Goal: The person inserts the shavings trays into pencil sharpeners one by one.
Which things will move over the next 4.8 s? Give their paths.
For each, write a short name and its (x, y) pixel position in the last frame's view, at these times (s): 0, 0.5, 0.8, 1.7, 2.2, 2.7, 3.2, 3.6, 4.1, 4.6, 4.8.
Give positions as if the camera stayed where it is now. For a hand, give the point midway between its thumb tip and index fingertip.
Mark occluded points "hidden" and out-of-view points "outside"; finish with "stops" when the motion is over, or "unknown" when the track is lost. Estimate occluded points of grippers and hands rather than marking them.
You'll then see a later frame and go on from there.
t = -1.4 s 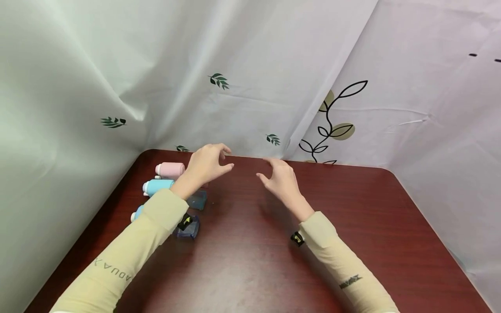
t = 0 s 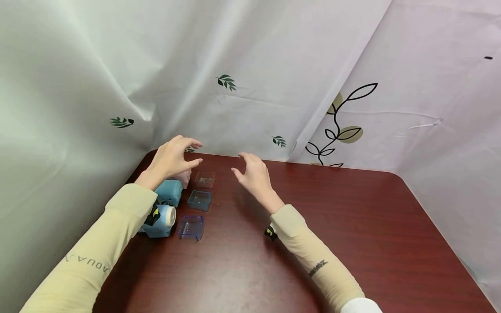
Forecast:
left hand: (196, 154) (188, 156) (185, 158) (175, 166) (178, 172) stops
right hand: (232, 162) (227, 161) (224, 162) (212, 170) (207, 176) (204, 181) (205, 181) (205, 182) (204, 182) (196, 180) (195, 180)

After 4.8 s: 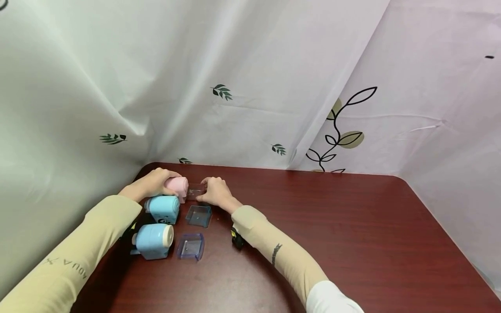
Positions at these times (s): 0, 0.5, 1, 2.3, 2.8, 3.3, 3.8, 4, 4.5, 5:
right hand: (193, 192) (192, 194) (187, 194) (183, 195) (180, 195) (179, 195) (177, 196) (177, 195) (177, 195) (179, 189)

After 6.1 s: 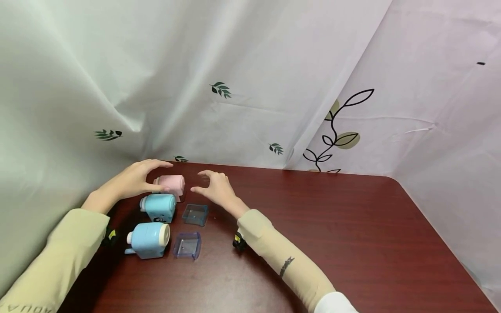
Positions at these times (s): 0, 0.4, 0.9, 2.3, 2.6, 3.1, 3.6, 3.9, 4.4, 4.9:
clear teal shavings tray: (196, 215) (196, 215) (196, 215) (195, 214) (194, 213) (187, 210) (186, 210) (184, 210) stops
left hand: (163, 179) (163, 189) (159, 201) (160, 208) stops
right hand: (189, 181) (190, 188) (189, 204) (194, 216) (192, 214) (186, 211) (183, 212) (180, 213) (176, 213) (175, 212)

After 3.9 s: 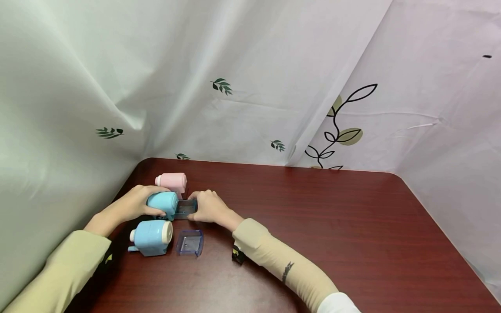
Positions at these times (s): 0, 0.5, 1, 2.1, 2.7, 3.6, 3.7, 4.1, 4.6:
right hand: (182, 210) (178, 211) (177, 210) (171, 211) (170, 210) (166, 212) stops

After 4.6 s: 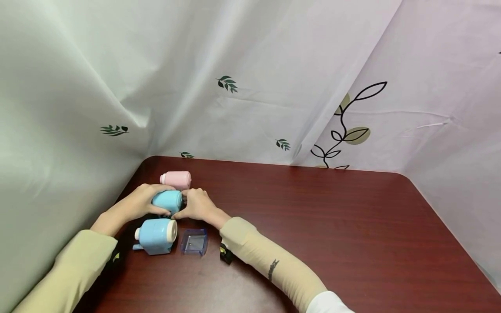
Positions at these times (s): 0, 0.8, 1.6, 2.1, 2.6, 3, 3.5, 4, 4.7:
left hand: (167, 205) (168, 206) (167, 206) (165, 200) (156, 199) (154, 202) (154, 212) (155, 224) (157, 234)
right hand: (169, 213) (168, 210) (170, 209) (174, 206) (180, 204) (182, 205) (181, 214) (180, 228) (184, 244)

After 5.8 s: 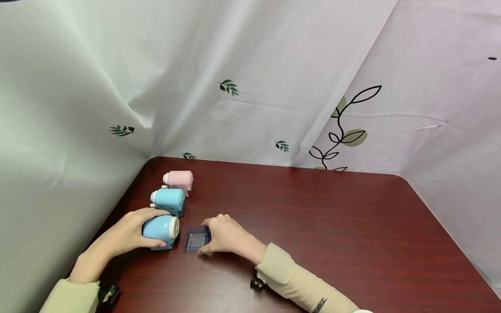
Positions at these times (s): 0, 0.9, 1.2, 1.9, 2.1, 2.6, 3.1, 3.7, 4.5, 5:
clear purple shavings tray: (196, 239) (189, 236) (185, 235) (182, 235) (181, 235) (181, 235) (181, 235) (179, 235) hidden hidden
right hand: (194, 242) (188, 239) (183, 239) (176, 238) (175, 239) (173, 239) (171, 239) (168, 239) (165, 240) (163, 240)

